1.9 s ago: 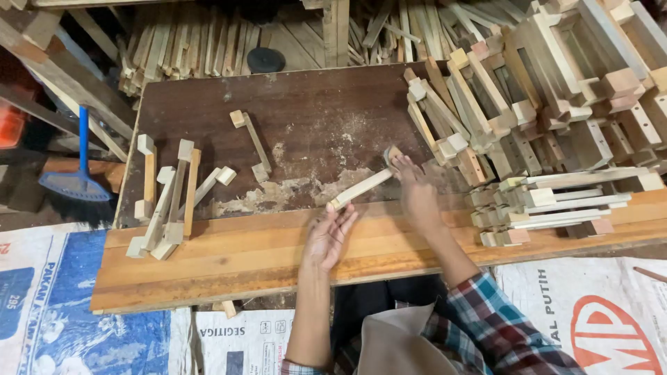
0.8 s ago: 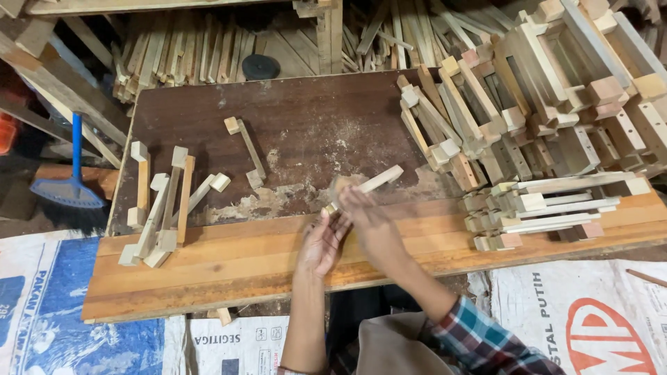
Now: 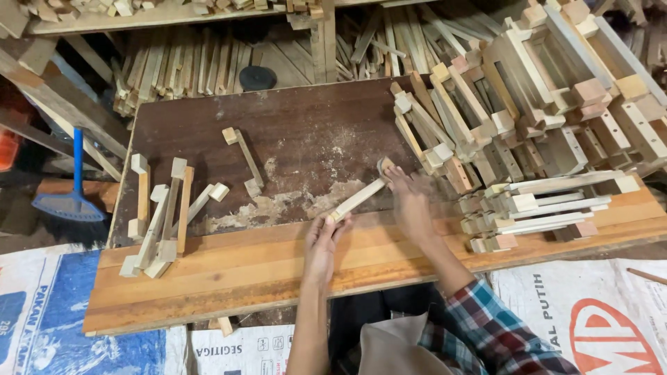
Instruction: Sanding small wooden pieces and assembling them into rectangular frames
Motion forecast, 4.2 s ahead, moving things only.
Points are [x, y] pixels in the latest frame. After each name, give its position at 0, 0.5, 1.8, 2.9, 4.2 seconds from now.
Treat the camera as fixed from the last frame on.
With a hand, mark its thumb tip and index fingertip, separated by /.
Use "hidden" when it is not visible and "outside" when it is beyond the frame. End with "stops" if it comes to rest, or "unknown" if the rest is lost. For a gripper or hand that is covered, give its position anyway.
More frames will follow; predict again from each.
brown sandpaper disc with holes: [386, 168] [373, 159] [344, 192] [350, 185] [358, 169]
left hand: [332, 214]/[337, 209] [335, 222]/[330, 208] [345, 225]/[344, 214] [337, 222]/[336, 210] [338, 214]/[326, 205]
right hand: [389, 187]/[386, 173] [375, 180]/[374, 165] [355, 219]/[346, 204] [353, 206]/[343, 193] [366, 183]/[360, 174]

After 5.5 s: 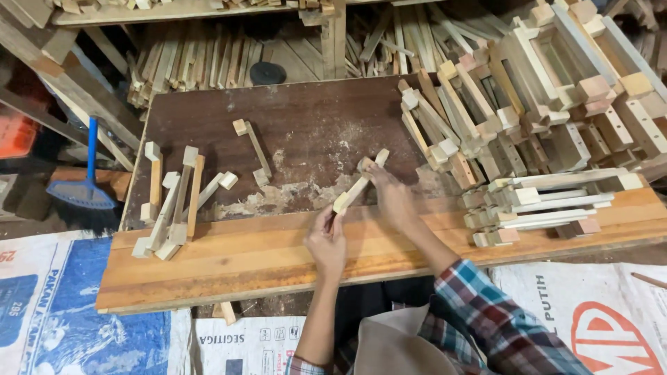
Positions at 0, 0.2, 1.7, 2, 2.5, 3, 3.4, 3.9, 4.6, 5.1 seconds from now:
brown sandpaper disc with holes: [366, 167] [348, 186] [351, 182] [369, 164] [399, 159] [534, 188] outside outside [507, 177] [286, 171]
pale wooden stick with end blocks: [360, 184] [362, 180] [363, 180] [360, 183] [355, 185] [436, 145] [632, 32] [629, 31] hidden hidden
left hand: [343, 215]/[333, 205] [342, 213]/[331, 205] [341, 213]/[329, 204] [340, 214]/[330, 204] [324, 210]/[316, 201] [391, 118]/[381, 106] outside outside/[590, 17] [436, 110]/[429, 103] [254, 186]/[233, 169]
right hand: [374, 182]/[368, 171] [357, 207]/[348, 194] [360, 201]/[351, 188] [371, 176]/[368, 175] [415, 154]/[408, 149] [567, 196]/[535, 176] outside outside [542, 186]/[524, 159] [293, 164]/[295, 165]

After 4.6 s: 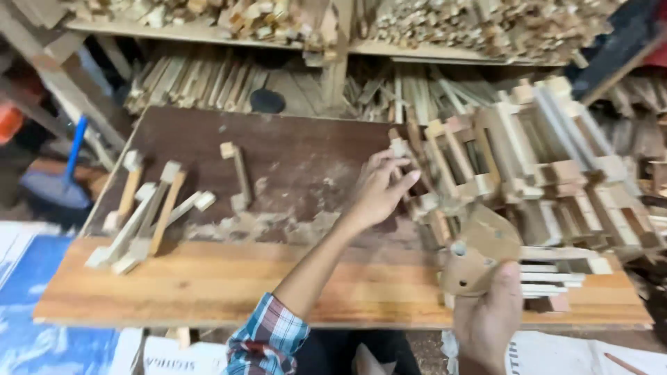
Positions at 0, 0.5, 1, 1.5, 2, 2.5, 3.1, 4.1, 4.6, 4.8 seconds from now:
brown sandpaper disc with holes: [479, 251] [266, 211] [286, 210] [367, 258] [345, 232] [342, 233] [314, 258] [349, 231] [316, 252] [361, 226]
darker wooden stick with end blocks: [241, 175] [241, 175] [261, 194] [333, 263] [335, 253] [333, 254] [342, 248] [335, 250] stops
left hand: [416, 174]/[411, 165] [230, 225]/[211, 205] [264, 228]/[255, 209] [312, 265]/[315, 243] [306, 263]/[308, 252] stops
right hand: [513, 267]/[498, 234] [274, 206]/[277, 207] [289, 201]/[291, 197] [379, 258]/[375, 249] [351, 257]/[337, 236] [355, 261]/[341, 240] [328, 281]/[309, 263] [360, 261]/[343, 232] [337, 277]/[318, 253] [373, 256]/[358, 230]

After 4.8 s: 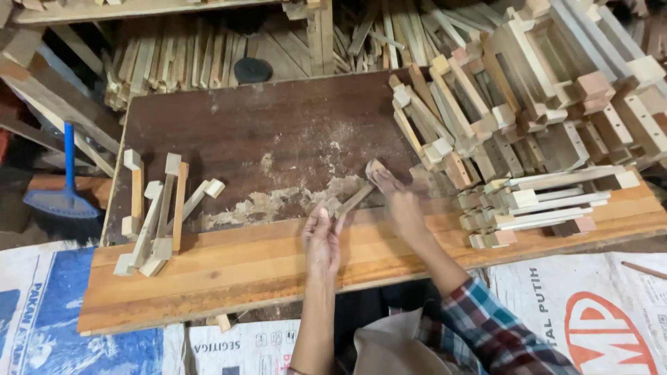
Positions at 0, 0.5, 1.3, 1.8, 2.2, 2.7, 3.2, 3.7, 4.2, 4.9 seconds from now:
brown sandpaper disc with holes: [376, 171] [342, 194] [349, 174] [335, 189] [335, 183] [369, 160] [345, 176] [324, 194] [360, 164] [333, 178]
darker wooden stick with end blocks: [354, 199] [357, 193] [347, 189] [348, 190] [349, 186] [347, 189] [350, 186] [348, 188] [344, 190] [351, 185]
right hand: [393, 198]/[374, 176] [358, 224]/[339, 202] [364, 197]/[345, 180] [356, 206]/[340, 191] [351, 208]/[336, 189] [377, 181]/[370, 161] [357, 208]/[343, 182] [345, 217]/[325, 202] [372, 186]/[359, 169] [345, 206]/[332, 186]

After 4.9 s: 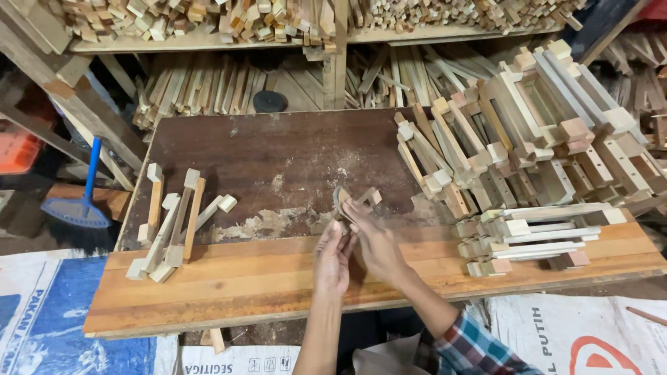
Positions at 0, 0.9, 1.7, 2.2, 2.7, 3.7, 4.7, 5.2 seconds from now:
brown sandpaper disc with holes: [342, 199] [345, 199] [359, 193] [356, 194] [367, 188] [343, 204] [360, 199] [358, 201]
left hand: [337, 223]/[338, 218] [340, 216]/[342, 210] [343, 225]/[343, 223] [347, 223]/[349, 219] [347, 226]/[343, 204] [339, 231]/[330, 222] stops
right hand: [351, 226]/[341, 206] [352, 227]/[343, 208] [364, 214]/[358, 194] [353, 218]/[348, 196] [374, 200]/[373, 195] [355, 227]/[347, 218] [370, 218]/[359, 204] [366, 219]/[356, 203]

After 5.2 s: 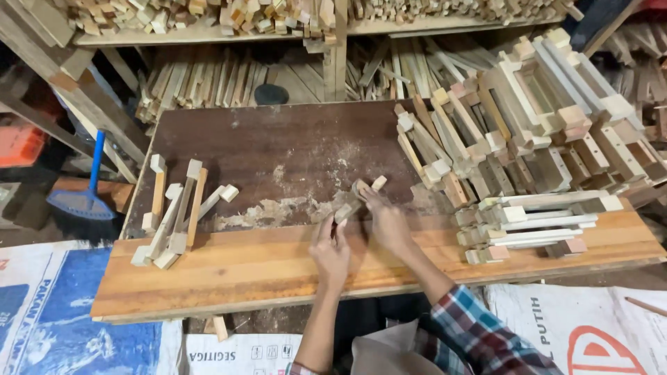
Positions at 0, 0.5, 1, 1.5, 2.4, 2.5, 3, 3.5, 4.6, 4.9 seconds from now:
brown sandpaper disc with holes: [361, 190] [362, 188] [412, 176] [468, 204] outside outside outside [474, 215] [278, 193] [327, 191]
darker wooden stick with end blocks: [359, 200] [361, 199] [358, 198] [395, 193] [633, 73] [629, 75] [629, 78] hidden hidden hidden
bunch of wooden sticks with end blocks: [178, 211] [178, 211] [178, 211] [178, 211] [178, 211] [178, 211] [178, 211] [178, 211] [278, 186] [313, 183]
left hand: [344, 223]/[334, 215] [346, 223]/[336, 212] [334, 221]/[324, 211] [354, 189]/[340, 179] outside/[606, 51] outside/[605, 52] outside/[607, 8] [336, 152]/[336, 150] [265, 196]/[252, 185] [309, 194]/[292, 181]
right hand: [368, 207]/[358, 192] [371, 208]/[363, 191] [422, 176]/[415, 185] [485, 201]/[466, 194] outside outside outside [492, 204]/[465, 191] [282, 179]/[278, 180] [331, 179]/[327, 180]

